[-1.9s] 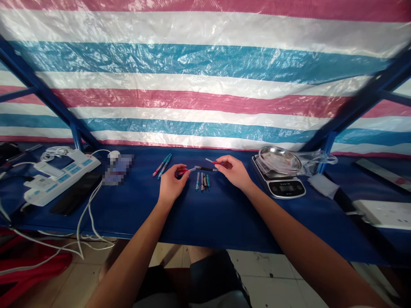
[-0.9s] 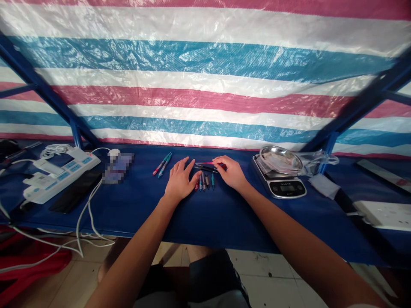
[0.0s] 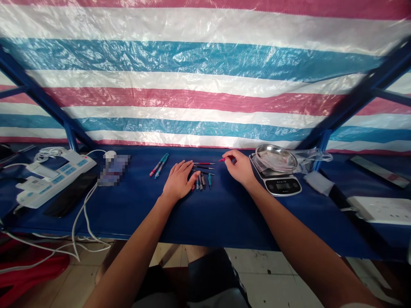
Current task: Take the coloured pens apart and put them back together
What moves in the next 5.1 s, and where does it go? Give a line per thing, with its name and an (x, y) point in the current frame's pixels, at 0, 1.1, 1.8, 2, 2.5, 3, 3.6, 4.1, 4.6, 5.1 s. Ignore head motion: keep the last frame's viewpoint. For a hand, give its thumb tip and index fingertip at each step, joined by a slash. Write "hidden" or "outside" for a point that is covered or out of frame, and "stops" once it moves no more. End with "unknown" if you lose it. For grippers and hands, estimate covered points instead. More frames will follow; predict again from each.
red pen grip section: (222, 160) (211, 179) stops
pen with blue-ended barrel: (161, 167) (161, 167) (161, 167) (161, 164) (160, 165) (160, 163) (193, 170) (189, 170) stops
left hand: (198, 174)/(196, 163) (190, 171)/(192, 169) (183, 169)/(184, 168) (160, 164)/(158, 162) (160, 169)/(157, 164) (157, 167)/(154, 163) (186, 169)/(182, 167) (192, 176)/(190, 166) (193, 175)/(193, 171) (192, 174)/(192, 171)
right hand: (228, 158)/(224, 157) (213, 168)/(212, 171) (213, 170)/(208, 168) (213, 171)/(208, 168) (213, 170)/(207, 165) (212, 170)/(209, 160) (205, 173)/(205, 162) (204, 171)/(202, 169) (203, 173)/(202, 171) (202, 175)/(203, 171)

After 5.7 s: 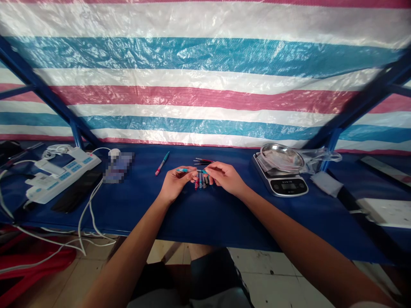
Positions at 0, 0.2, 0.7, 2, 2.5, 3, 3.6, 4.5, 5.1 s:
pen with blue-ended barrel: (191, 171) (190, 171) (181, 167) (195, 179) stops
teal pen grip section: hidden hidden (213, 164) (210, 163) (208, 163) (226, 161) (219, 169) (213, 178) (215, 178)
left hand: (197, 173)/(197, 170) (197, 173)/(195, 170) (189, 167)/(186, 162) (191, 169)/(192, 160) (194, 166)/(196, 161) (196, 168)/(196, 161) (191, 169)/(194, 165) (197, 176)/(201, 166) (191, 171)/(195, 169)
right hand: (207, 170)/(205, 169) (207, 173)/(208, 170) (213, 167)/(215, 166) (211, 163)/(209, 163) (210, 163)/(207, 164) (226, 161)/(225, 162) (219, 172)/(217, 169) (216, 171)/(210, 171) (218, 170)/(215, 168)

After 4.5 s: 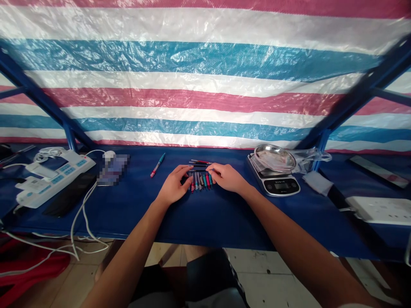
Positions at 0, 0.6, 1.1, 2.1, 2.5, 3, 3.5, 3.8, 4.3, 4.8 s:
pen with pink-ended barrel: (157, 165) (157, 165) (157, 165) (162, 165) (168, 166) (171, 168) (185, 166) (188, 171) (186, 169) (185, 170)
left hand: (192, 177)/(196, 168) (186, 172)/(190, 170) (187, 172)/(189, 170) (164, 170)/(165, 163) (168, 171)/(170, 164) (169, 171)/(169, 163) (183, 170)/(177, 162) (186, 172)/(180, 163) (187, 172)/(188, 169) (188, 173)/(188, 170)
right hand: (211, 172)/(205, 172) (213, 171)/(210, 170) (212, 168)/(209, 166) (206, 168)/(205, 153) (211, 162)/(206, 156) (211, 163)/(205, 155) (207, 163)/(207, 151) (203, 170)/(203, 168) stops

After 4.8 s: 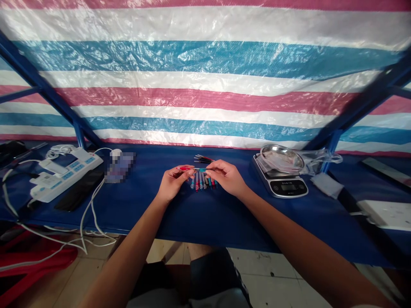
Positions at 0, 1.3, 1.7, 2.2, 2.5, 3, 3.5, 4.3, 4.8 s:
pen with pink-ended barrel: (191, 169) (192, 171) (181, 166) (187, 174) (191, 179) (190, 180) hidden hidden hidden
teal pen grip section: hidden hidden (211, 166) (212, 165) (212, 164) (210, 165) (207, 164) (224, 163) (219, 176)
left hand: (193, 172)/(194, 169) (195, 173)/(194, 171) (187, 166)/(184, 164) (190, 169)/(186, 160) (189, 169)/(189, 167) (190, 170)/(192, 166) (200, 172)/(196, 162) (202, 174)/(197, 163) (193, 169)/(192, 163)
right hand: (208, 172)/(208, 169) (206, 174)/(206, 172) (211, 168)/(213, 164) (212, 166)/(213, 165) (213, 166)/(214, 164) (212, 165)/(211, 164) (211, 163)/(205, 163) (228, 163)/(225, 163) (220, 177)/(222, 176)

